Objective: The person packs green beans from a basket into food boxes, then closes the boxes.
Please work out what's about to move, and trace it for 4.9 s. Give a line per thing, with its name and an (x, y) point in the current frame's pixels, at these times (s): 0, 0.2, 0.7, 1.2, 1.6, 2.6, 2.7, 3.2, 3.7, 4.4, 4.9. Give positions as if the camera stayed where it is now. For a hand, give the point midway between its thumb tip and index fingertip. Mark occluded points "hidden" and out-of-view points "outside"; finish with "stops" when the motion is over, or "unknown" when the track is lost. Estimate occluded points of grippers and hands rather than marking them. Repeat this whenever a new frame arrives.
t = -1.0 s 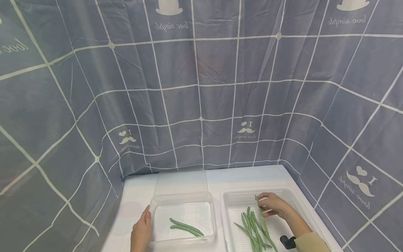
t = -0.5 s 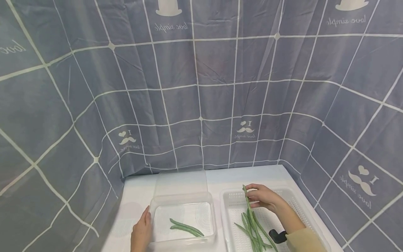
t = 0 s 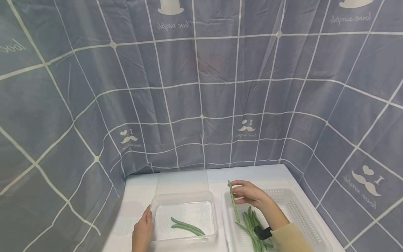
green bean: (234, 204) (226, 204) (206, 208) (199, 214) (195, 218) (189, 222) (189, 223) stops
right hand: (227, 189) (220, 189) (201, 194) (192, 200) (186, 205) (180, 214) (180, 215) (179, 220) (182, 223) (183, 224) (183, 215)

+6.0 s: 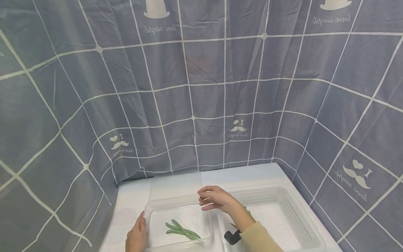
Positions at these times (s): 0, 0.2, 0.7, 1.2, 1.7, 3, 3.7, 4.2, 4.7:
right hand: (196, 195) (204, 193) (225, 194) (244, 195) (253, 198) (257, 215) (254, 220) (252, 224) (252, 224)

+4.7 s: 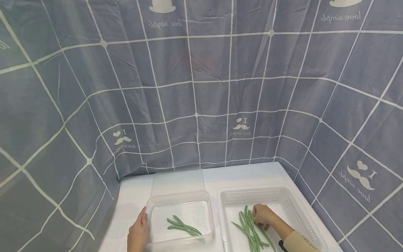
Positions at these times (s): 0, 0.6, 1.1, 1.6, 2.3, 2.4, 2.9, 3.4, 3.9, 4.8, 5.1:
green bean: (262, 230) (262, 229) (260, 224) (254, 218) (243, 210) (240, 209) (222, 204) (208, 203) (197, 207) (187, 218) (185, 220)
right hand: (253, 222) (254, 221) (253, 215) (247, 207) (236, 197) (233, 196) (217, 192) (202, 193) (190, 196) (178, 209) (175, 213)

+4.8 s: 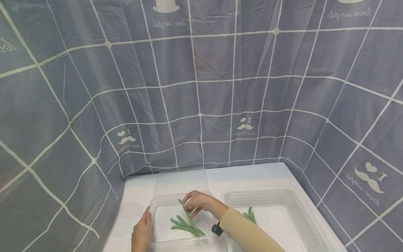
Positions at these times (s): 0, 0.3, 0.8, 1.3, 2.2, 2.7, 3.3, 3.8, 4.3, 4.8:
green bean: (190, 218) (188, 220) (187, 224) stops
right hand: (181, 209) (179, 212) (177, 218) (178, 221) (177, 223) (177, 218) (180, 201) (200, 192) (216, 189) (228, 189)

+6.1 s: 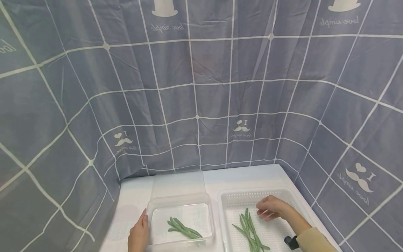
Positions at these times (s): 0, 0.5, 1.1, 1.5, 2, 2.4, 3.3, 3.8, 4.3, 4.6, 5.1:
green bean: (255, 233) (255, 233) (255, 233) (253, 233) (253, 231) (255, 228) (244, 216) (229, 211) (214, 208) (205, 206) (197, 212)
right hand: (256, 208) (257, 217) (249, 223) (246, 224) (246, 223) (245, 219) (233, 204) (218, 198) (203, 197) (194, 196) (186, 202)

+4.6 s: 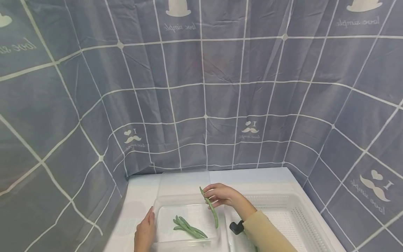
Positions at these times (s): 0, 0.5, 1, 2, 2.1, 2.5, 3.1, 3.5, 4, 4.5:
green bean: (212, 206) (203, 212) (198, 218) (193, 223) (192, 225) (189, 226) (189, 228) stops
right hand: (201, 196) (192, 201) (186, 210) (180, 218) (180, 219) (179, 222) (178, 224) (178, 225) (179, 224) (180, 220)

